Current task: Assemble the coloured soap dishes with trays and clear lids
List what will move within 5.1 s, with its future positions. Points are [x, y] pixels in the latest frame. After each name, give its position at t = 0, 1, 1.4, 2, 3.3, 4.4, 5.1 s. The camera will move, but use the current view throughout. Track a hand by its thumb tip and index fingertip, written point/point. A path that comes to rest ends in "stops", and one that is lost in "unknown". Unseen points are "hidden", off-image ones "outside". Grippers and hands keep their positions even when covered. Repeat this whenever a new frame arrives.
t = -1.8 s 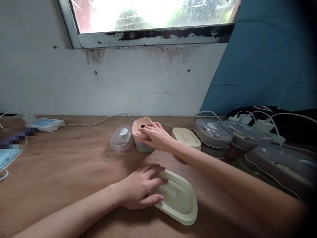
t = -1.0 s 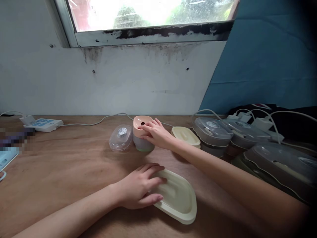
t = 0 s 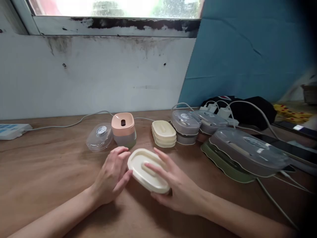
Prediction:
cream tray: [150, 170] [165, 126] stops
clear lid with sticker: [186, 118] [184, 116] [156, 180] [98, 131] stops
grey soap dish: [186, 126] [184, 124] [156, 188] [152, 178] [145, 124] [143, 133] [145, 134]
cream tray: hidden hidden [151, 182] [149, 176] [150, 182] [150, 182] [165, 119]
left hand: [130, 168]/[133, 154] [128, 168]/[134, 161] [144, 203]/[148, 158] [100, 134]/[90, 123] [129, 167]/[136, 155] [138, 199]/[147, 163] [136, 169]/[138, 146]
right hand: [157, 191]/[148, 163] [175, 122]/[188, 109] [168, 206]/[155, 160] [162, 202]/[151, 177] [136, 135]/[146, 131] [139, 148]/[144, 136] [165, 134]/[170, 116]

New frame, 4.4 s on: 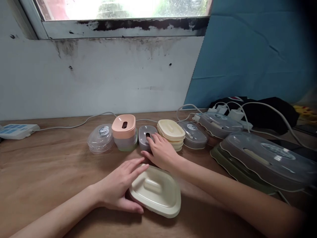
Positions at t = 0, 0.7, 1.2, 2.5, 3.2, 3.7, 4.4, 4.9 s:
cream tray: [155, 189] [171, 122] [168, 126] [171, 123] stops
clear lid with sticker: [193, 132] [193, 132] [193, 132] [160, 180] [102, 132] [107, 131] [103, 132] [103, 132]
grey soap dish: [194, 138] [194, 138] [194, 138] [159, 189] [154, 174] [159, 168] [163, 169] [154, 118]
cream tray: hidden hidden hidden [157, 183] [153, 173] [157, 168] [161, 180] [161, 180]
left hand: [142, 207]/[151, 168] [140, 174]/[143, 150] [141, 179]/[150, 159] [149, 208]/[163, 163] [111, 140]/[102, 125] [114, 140]/[102, 122] [144, 175]/[154, 160] [135, 160]/[143, 144]
right hand: [143, 151]/[148, 139] [170, 137]/[176, 119] [171, 135]/[172, 130] [172, 203]/[166, 151] [168, 196]/[152, 176] [166, 187]/[164, 175] [170, 193]/[169, 177] [146, 135]/[155, 125]

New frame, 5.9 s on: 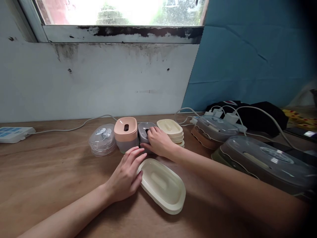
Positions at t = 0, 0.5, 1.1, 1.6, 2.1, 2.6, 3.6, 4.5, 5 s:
cream tray: [161, 184] [161, 186] [189, 136] [199, 133] [194, 144] stops
clear lid with sticker: [265, 158] [265, 158] [265, 158] [265, 158] [265, 158] [272, 158] [90, 132] [95, 184] [95, 184]
grey soap dish: [262, 167] [262, 167] [262, 167] [262, 167] [262, 167] [266, 166] [160, 184] [161, 138] [149, 131]
cream tray: hidden hidden hidden hidden hidden [266, 162] [159, 181] [156, 174] [155, 174]
left hand: [140, 170]/[149, 155] [141, 164]/[149, 151] [155, 147]/[156, 139] [159, 147]/[159, 138] [173, 144]/[174, 132] [176, 142]/[179, 133] [96, 147]/[85, 127] [149, 194]/[150, 161] [158, 211]/[160, 182]
right hand: [141, 143]/[148, 136] [168, 213]/[160, 171] [187, 150]/[184, 131] [194, 136]/[197, 128] [193, 154]/[196, 142] [269, 171]/[280, 149] [176, 207]/[160, 181] [159, 152]/[166, 146] [139, 143]/[151, 133]

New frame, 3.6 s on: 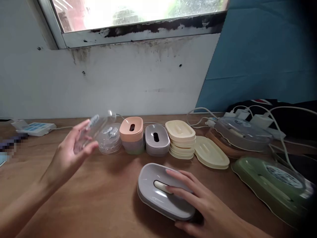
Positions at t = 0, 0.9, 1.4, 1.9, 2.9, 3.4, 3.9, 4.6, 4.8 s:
clear lid with sticker: [94, 131] [98, 181] stops
grey soap dish: [164, 190] [165, 141] [155, 132] [154, 131] [157, 133] stops
cream tray: [162, 187] [157, 180] [158, 179] [158, 180] [194, 165] [210, 146] [212, 147] stops
clear lid with sticker: [275, 181] [275, 181] [275, 181] [275, 181] [275, 181] [275, 181] [277, 181] [172, 203] [169, 195]
green soap dish: [272, 189] [272, 189] [272, 189] [272, 189] [272, 189] [272, 189] [275, 190] [173, 213] [170, 207]
left hand: [98, 147]/[91, 126] [148, 200]/[151, 166] [159, 220]/[163, 188] [156, 217]/[164, 188] [147, 215]/[168, 205] [148, 217]/[173, 212] [152, 217]/[173, 208] outside/[173, 184] [156, 221]/[166, 173]
right hand: [181, 219]/[164, 187] [161, 156]/[170, 151] [144, 144]/[158, 134] [140, 142]/[155, 135] [198, 183]/[200, 151] [201, 154]/[209, 148] [250, 176]/[266, 157] outside/[181, 169] outside/[187, 163]

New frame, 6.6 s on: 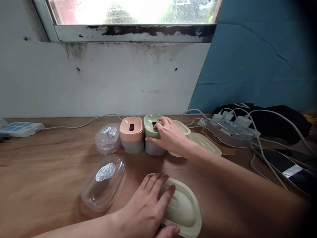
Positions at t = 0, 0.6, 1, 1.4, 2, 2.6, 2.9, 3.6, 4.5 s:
cream tray: [173, 205] [198, 178] [205, 141] stops
clear lid with sticker: [230, 130] [230, 130] [230, 130] [224, 125] [189, 210] [106, 124] [106, 127] [106, 176] [103, 176]
grey soap dish: [229, 136] [229, 136] [229, 136] [224, 130] [190, 219] [172, 200] [171, 199] [168, 196] [133, 123]
left hand: [178, 232]/[175, 191] [170, 211]/[171, 186] [165, 206]/[170, 177] [164, 206]/[170, 175] outside/[186, 185] [112, 127]/[97, 116] [112, 131]/[98, 122] [116, 192]/[112, 157] [141, 123]/[127, 122]
right hand: [147, 138]/[155, 128] [215, 200]/[203, 168] [200, 148]/[205, 141] [219, 130]/[238, 120] outside/[191, 186] [194, 231]/[171, 196] [195, 230]/[172, 192] [190, 226]/[172, 198] [193, 225]/[170, 188]

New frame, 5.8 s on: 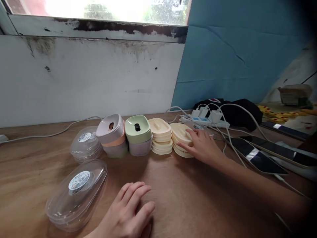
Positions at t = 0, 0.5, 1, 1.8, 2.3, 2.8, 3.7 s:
clear lid with sticker: hidden [199, 130] [179, 198] [128, 116] [86, 137] [80, 186] [73, 194]
pink soap dish: hidden [201, 136] [177, 207] [149, 199] [149, 200] [146, 197] [167, 151]
left hand: [143, 209]/[153, 206] [144, 211]/[153, 206] [158, 228]/[160, 168] [131, 122]/[122, 112] [91, 134]/[78, 131] [76, 201]/[76, 172] [150, 218]/[157, 191]
right hand: [180, 139]/[186, 131] [195, 134]/[196, 127] [207, 232]/[186, 170] [171, 237]/[149, 190] [170, 235]/[149, 186] [167, 228]/[148, 187] [171, 184]/[169, 158]

